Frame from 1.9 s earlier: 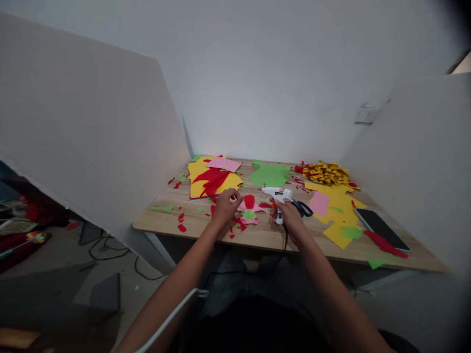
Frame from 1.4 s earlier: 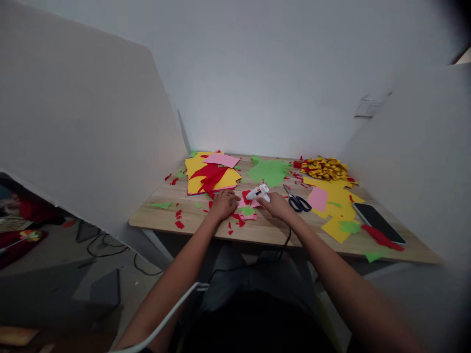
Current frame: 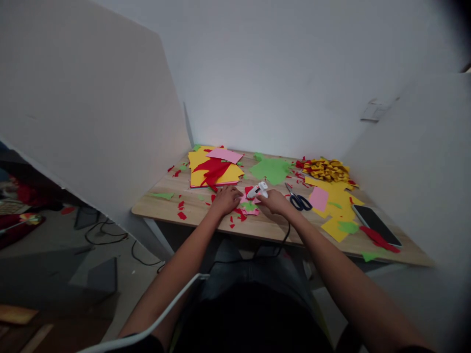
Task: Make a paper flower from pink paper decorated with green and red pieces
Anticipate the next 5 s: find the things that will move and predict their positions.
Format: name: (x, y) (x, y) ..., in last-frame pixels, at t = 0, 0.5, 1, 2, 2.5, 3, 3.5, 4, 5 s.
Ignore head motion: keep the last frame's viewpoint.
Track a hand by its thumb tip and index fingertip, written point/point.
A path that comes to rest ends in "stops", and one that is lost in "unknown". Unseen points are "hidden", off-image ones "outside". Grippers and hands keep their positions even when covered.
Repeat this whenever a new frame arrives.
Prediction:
white hot glue gun: (258, 189) (259, 191) (261, 191) (274, 178) (219, 151) (178, 165) (176, 180) (165, 181) (166, 183)
small red paper petal: (265, 197) (265, 197) (265, 197) (265, 197) (265, 197) (265, 197) (265, 197) (268, 195) (255, 186)
left hand: (239, 199)/(241, 196) (239, 199)/(241, 196) (239, 199)/(241, 196) (244, 179)/(244, 183) (225, 170)/(216, 168) (179, 179)/(176, 179) (176, 191)/(174, 192) (171, 191)/(163, 187) (259, 189)/(256, 191)
right hand: (258, 196)/(262, 204) (259, 197)/(263, 205) (260, 198)/(265, 206) (269, 185)/(267, 182) (225, 184)/(228, 161) (278, 195)/(276, 193) (271, 199)/(272, 199) (273, 199)/(273, 201) (260, 189)/(261, 187)

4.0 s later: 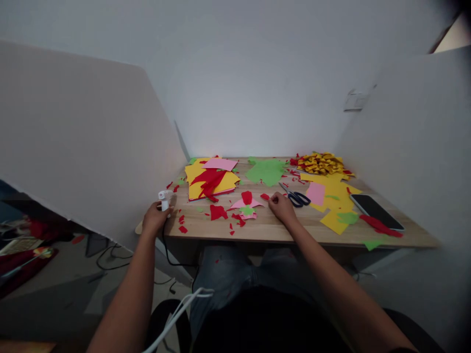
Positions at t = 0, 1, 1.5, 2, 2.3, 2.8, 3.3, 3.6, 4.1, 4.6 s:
small red paper petal: (265, 197) (249, 191) (258, 192) (254, 201) (252, 201) (253, 203) stops
left hand: (172, 207)/(164, 204) (253, 193)/(251, 196) (240, 204)/(242, 201) (243, 208)/(249, 203) (243, 208)/(249, 205) (244, 208)/(249, 204) (231, 191)/(233, 190) (219, 203)/(221, 202) (219, 209)/(217, 208) (214, 206)/(215, 200)
right hand: (271, 201)/(271, 202) (253, 194)/(255, 191) (255, 196)/(255, 195) (254, 200)/(254, 196) (254, 200)/(253, 194) (259, 202)/(251, 203) (263, 200)/(256, 202) stops

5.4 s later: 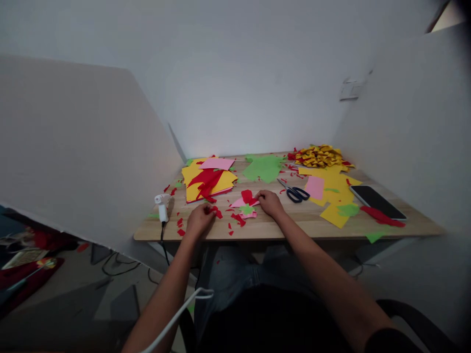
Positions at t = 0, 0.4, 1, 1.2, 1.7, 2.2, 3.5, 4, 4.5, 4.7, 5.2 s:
pink paper flower with green and red pieces: (247, 206) (247, 206) (247, 206) (247, 206) (247, 206) (247, 206) (245, 203) (244, 206) (245, 205) (242, 203) (237, 194)
small red paper petal: (254, 201) (254, 201) (254, 201) (254, 201) (254, 201) (254, 201) (254, 195) (253, 198) (251, 196) (250, 196) (239, 184)
small red paper petal: (218, 213) (227, 199) (243, 201) (243, 201) (243, 202) (244, 201) (237, 197) (235, 200) (234, 199) (234, 198) (228, 192)
left hand: (214, 212)/(212, 212) (223, 198)/(221, 202) (239, 201)/(238, 202) (240, 201)/(237, 201) (235, 205)/(244, 202) (239, 205)/(246, 202) (236, 195)/(232, 194) (242, 203)/(238, 196) (239, 199)/(237, 195) (236, 196)/(234, 193) (227, 190)/(225, 191)
right hand: (261, 198)/(255, 200) (261, 198)/(255, 199) (260, 198)/(253, 199) (255, 201)/(247, 202) (254, 202)/(248, 203) (267, 195)/(259, 191) (253, 198)/(254, 201) (251, 201)/(253, 203) (253, 197)/(256, 203) (255, 195)/(255, 198) (249, 203)/(248, 197)

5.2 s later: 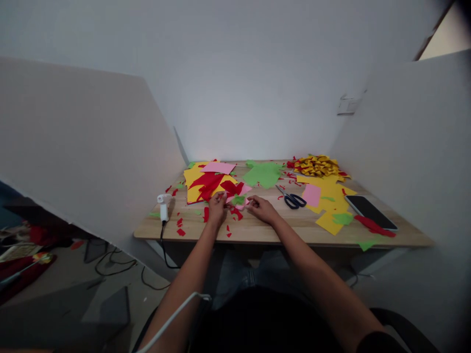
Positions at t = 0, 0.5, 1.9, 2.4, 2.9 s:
pink paper flower with green and red pieces: (237, 197) (249, 194) (266, 171) (287, 160) (313, 140)
small red paper petal: (239, 187) (254, 185) (266, 164) (284, 154) hidden
small red paper petal: (228, 195) (238, 192) (256, 173) (274, 161) hidden
left hand: (228, 193)/(226, 194) (232, 195)/(231, 195) (258, 179)/(258, 182) (233, 185)/(232, 190) (223, 184)/(219, 190)
right hand: (248, 207)/(247, 201) (257, 198)/(261, 204) (270, 168)/(276, 173) (290, 157)/(294, 160) (311, 138)/(312, 139)

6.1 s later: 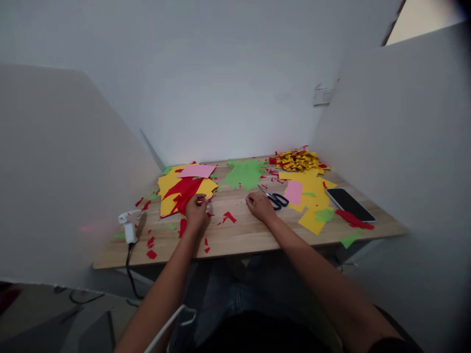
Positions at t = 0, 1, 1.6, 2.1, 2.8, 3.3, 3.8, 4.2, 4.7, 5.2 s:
large pink paper sheet: (197, 171) (197, 171) (197, 171) (199, 169) (205, 164) (234, 206) (236, 213) stops
right hand: (247, 200)/(248, 204) (295, 195)/(302, 187) (267, 189)/(266, 187) (258, 201)/(253, 202) (246, 191)/(246, 187) (241, 197)/(243, 199) (243, 199)/(243, 198) stops

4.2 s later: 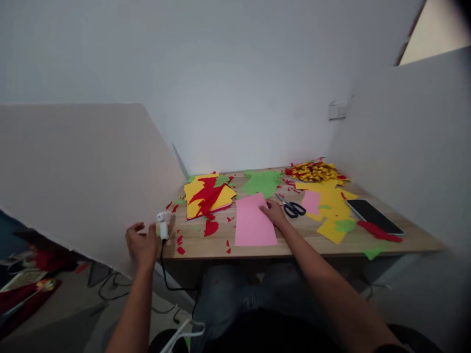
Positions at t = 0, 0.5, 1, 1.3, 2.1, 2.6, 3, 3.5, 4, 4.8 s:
left hand: (155, 221)/(146, 222) (172, 230)/(163, 236) (174, 230)/(162, 237) (184, 213)/(180, 214) (244, 202)/(243, 204) (241, 198)/(244, 202) (254, 209)/(247, 200) (247, 205)/(241, 199) (249, 204)/(245, 200) (254, 211)/(248, 203)
right hand: (261, 206)/(260, 206) (260, 206)/(260, 206) (260, 206)/(260, 206) (260, 206)/(259, 206) (266, 202)/(260, 200) (253, 218)/(242, 205) (253, 215)/(248, 199) (263, 201)/(263, 211) (257, 208)/(259, 210) (259, 206)/(264, 211)

